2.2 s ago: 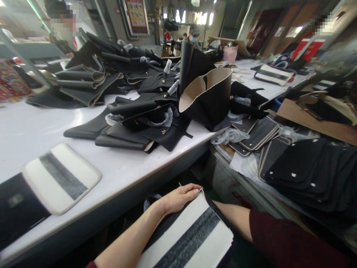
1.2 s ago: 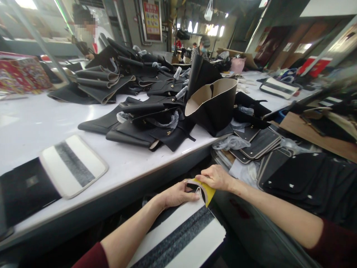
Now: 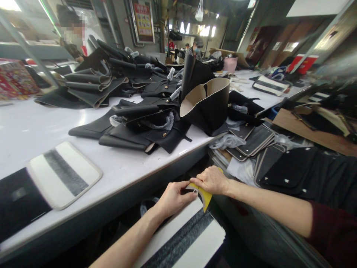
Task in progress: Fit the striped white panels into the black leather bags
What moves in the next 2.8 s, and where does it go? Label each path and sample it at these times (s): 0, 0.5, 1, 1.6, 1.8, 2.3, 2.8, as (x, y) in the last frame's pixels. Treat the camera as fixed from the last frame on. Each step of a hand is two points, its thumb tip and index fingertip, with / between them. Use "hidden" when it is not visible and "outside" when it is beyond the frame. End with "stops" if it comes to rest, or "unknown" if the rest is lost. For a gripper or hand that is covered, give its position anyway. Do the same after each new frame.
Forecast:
black leather bag with striped white panel: (178, 243) (179, 245) (180, 246) (178, 250) (174, 251) (173, 248) (170, 250)
yellow notched scraper tool: (205, 194) (207, 196) (208, 199) (210, 203) (210, 204) (215, 205) (201, 197)
left hand: (196, 195)/(198, 190) (196, 195)/(198, 194) (198, 196)/(198, 197) (200, 198)/(193, 207) (195, 192)/(193, 205) (194, 196)/(196, 192) (195, 196)/(196, 196)
right hand: (192, 179)/(201, 183) (193, 181)/(202, 185) (195, 183)/(204, 188) (196, 188)/(205, 193) (195, 189)/(205, 194) (199, 189)/(211, 198) (194, 180)/(202, 190)

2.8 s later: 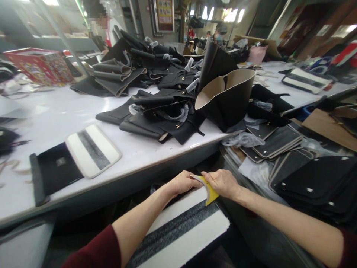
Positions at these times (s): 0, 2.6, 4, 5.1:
black leather bag with striped white panel: (177, 228) (165, 237) (151, 242) (152, 246)
yellow notched scraper tool: (211, 189) (119, 226) (121, 225) (128, 234)
left hand: (205, 187)/(206, 187) (104, 230)/(113, 226) (106, 250)/(110, 246) (81, 254)/(110, 232)
right hand: (205, 172)/(211, 184) (87, 244)/(112, 223) (91, 251)/(114, 224) (105, 241)/(127, 225)

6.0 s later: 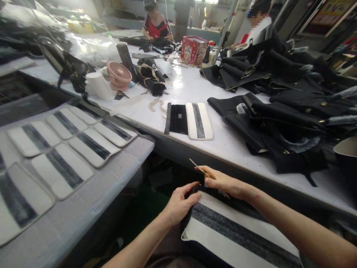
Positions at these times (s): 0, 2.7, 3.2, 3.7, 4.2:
black leather bag with striped white panel: (240, 234) (248, 236) (248, 236) (248, 236) (250, 232)
yellow notched scraper tool: (208, 176) (182, 247) (182, 243) (183, 238) (182, 233)
right hand: (202, 180)/(195, 172) (175, 233)/(163, 238) unknown

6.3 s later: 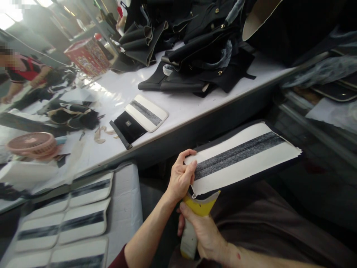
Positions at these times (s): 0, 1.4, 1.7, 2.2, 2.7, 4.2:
black leather bag with striped white panel: (240, 154) (241, 159) (241, 161) (242, 160) (239, 157) (235, 151)
yellow notched scraper tool: (197, 211) (193, 227) (206, 231) (202, 232) (197, 225) (195, 205)
left hand: (196, 162)/(194, 185) (194, 159)/(202, 161) (197, 192)/(202, 189) (197, 218)/(199, 210) (194, 205)/(197, 209) (192, 198)/(191, 195)
right hand: (182, 203)/(180, 213) (182, 221)/(179, 212) (191, 237)/(187, 231) (186, 241)/(188, 243) (181, 235)/(183, 236) (176, 207)/(177, 213)

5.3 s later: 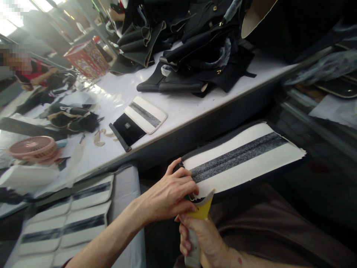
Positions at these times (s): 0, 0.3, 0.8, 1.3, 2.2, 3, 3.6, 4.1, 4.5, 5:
black leather bag with striped white panel: (240, 155) (238, 153) (241, 150) (244, 153) (245, 155) (239, 167) (237, 163) (235, 160) (235, 160) (232, 160)
yellow notched scraper tool: (199, 213) (198, 209) (199, 206) (203, 208) (211, 213) (219, 219) (225, 203) (220, 198) (221, 198) (230, 193)
left hand: (197, 209)/(195, 199) (195, 204)/(198, 193) (197, 164)/(198, 152) (191, 157)/(196, 150) (208, 156)/(200, 145) (191, 206)/(183, 187) (191, 204)/(182, 186) (190, 204)/(182, 185) (190, 201)/(183, 184) (191, 199)/(183, 185)
right hand: (179, 213)/(179, 219) (180, 208)/(180, 214) (183, 201)/(183, 213) (187, 201)/(187, 213) (197, 205)/(197, 224) (203, 220)/(201, 223) (236, 190)/(224, 194) (219, 184)/(217, 189) (216, 186)/(218, 188) (231, 183)/(228, 190)

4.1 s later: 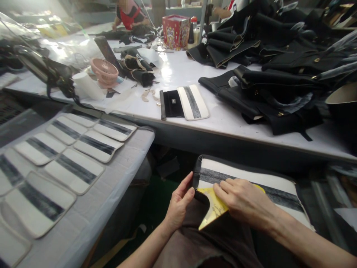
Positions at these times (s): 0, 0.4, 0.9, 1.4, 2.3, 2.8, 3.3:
black leather bag with striped white panel: (254, 186) (253, 186) (250, 185) (241, 186) (238, 184) (239, 187) hidden
yellow notched scraper tool: (218, 203) (218, 204) (229, 206) (214, 198) (216, 197) (214, 194) (212, 190)
right hand: (223, 193)/(219, 196) (220, 193)/(220, 195) (235, 199)/(229, 202) (223, 193)/(221, 198) (225, 191)/(220, 194) (224, 191)/(221, 193) (222, 185)/(221, 188)

